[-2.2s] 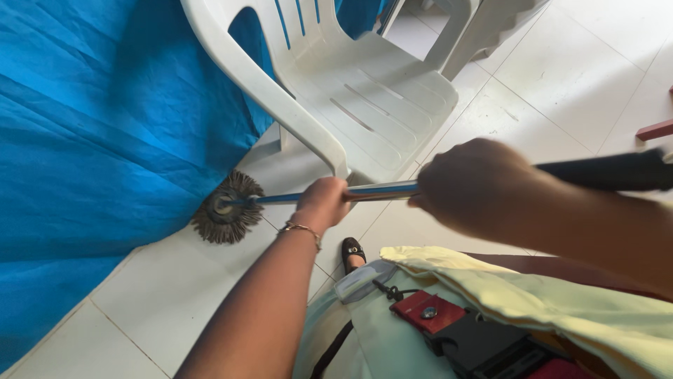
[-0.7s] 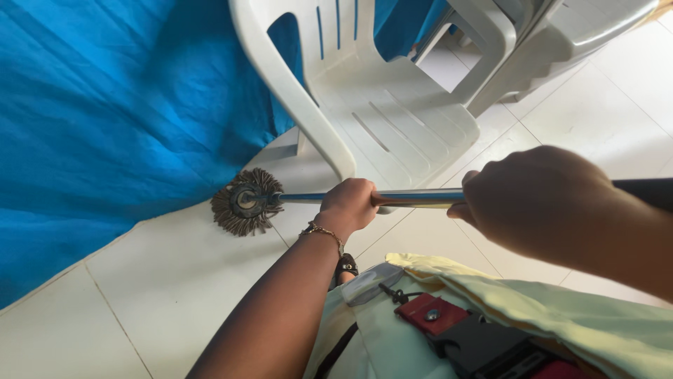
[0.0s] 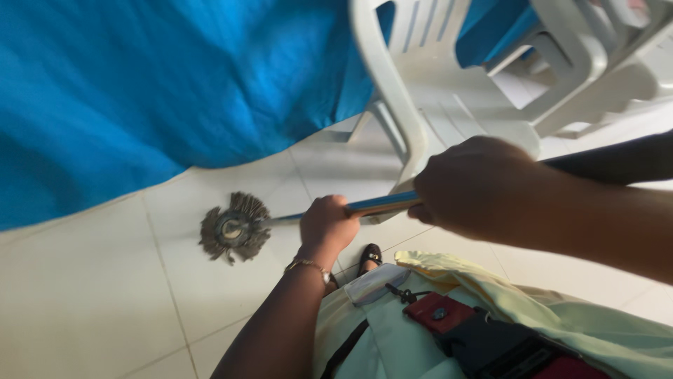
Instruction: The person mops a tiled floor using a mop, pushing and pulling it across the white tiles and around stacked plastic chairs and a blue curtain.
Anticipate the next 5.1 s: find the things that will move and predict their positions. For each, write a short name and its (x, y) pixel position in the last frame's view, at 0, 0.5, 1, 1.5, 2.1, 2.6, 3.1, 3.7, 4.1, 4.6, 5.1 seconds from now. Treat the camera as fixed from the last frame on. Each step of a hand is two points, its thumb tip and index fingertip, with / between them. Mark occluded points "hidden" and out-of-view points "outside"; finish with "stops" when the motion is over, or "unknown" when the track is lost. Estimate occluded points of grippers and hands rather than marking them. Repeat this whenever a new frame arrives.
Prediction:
spin mop with metal handle: (363, 207) (251, 248) (359, 169) (419, 129) (368, 200) (282, 306) (331, 256) (438, 159) (432, 169) (308, 293) (277, 311)
left hand: (354, 208)/(348, 214) (255, 244)/(255, 250) (354, 172)/(347, 177) (401, 135)/(400, 138) (360, 199)/(356, 206) (279, 299)/(283, 307) (325, 250)/(323, 254) (417, 158)/(414, 165) (419, 165)/(413, 170) (309, 287)/(306, 288) (276, 309)/(277, 309)
right hand: (416, 222)/(452, 214) (289, 265)/(311, 254) (420, 169)/(460, 148) (525, 104)/(530, 97) (486, 156)/(483, 153) (344, 295)/(353, 285) (386, 258)/(420, 231) (544, 169)/(561, 155) (520, 182)/(570, 169) (354, 302)/(386, 267) (318, 307)/(332, 289)

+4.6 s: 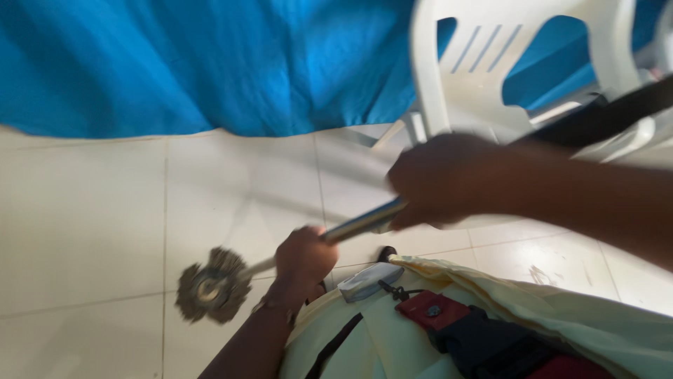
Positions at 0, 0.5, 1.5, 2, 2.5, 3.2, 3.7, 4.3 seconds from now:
spin mop with metal handle: (336, 234) (296, 251) (465, 155) (495, 189) (469, 178) (526, 257) (467, 240) (482, 234)
left hand: (331, 237)/(327, 240) (289, 257)/(289, 258) (455, 162)/(439, 163) (478, 200)/(465, 203) (445, 185)/(443, 188) (506, 269)/(497, 257) (439, 242)/(443, 240) (465, 235)/(465, 235)
right hand: (393, 234)/(430, 212) (348, 243)/(363, 232) (554, 183)/(566, 174) (567, 173)/(603, 164) (571, 209)/(612, 201) (649, 313)/outside (550, 282)/(569, 294) (566, 274)/(577, 298)

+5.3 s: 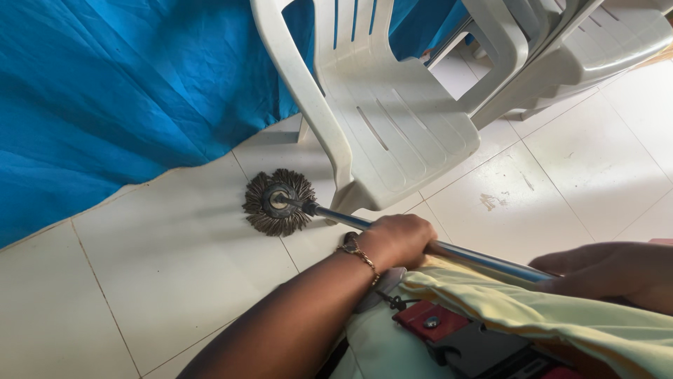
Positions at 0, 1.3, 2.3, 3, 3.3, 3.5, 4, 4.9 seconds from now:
spin mop with metal handle: (443, 249) (455, 120) (439, 104) (551, 101) (590, 105) (619, 97) (655, 92) outside
left hand: (422, 262)/(428, 253) (450, 143)/(436, 144) (422, 135)/(413, 136) (523, 123)/(514, 131) (570, 126)/(558, 130) (597, 125)/(583, 127) (622, 122)/(610, 125) outside
right hand: (550, 267)/(537, 277) (584, 8)/(591, 26) (504, 25)/(520, 38) (634, 47)/(633, 65) (669, 63)/(665, 78) outside outside outside

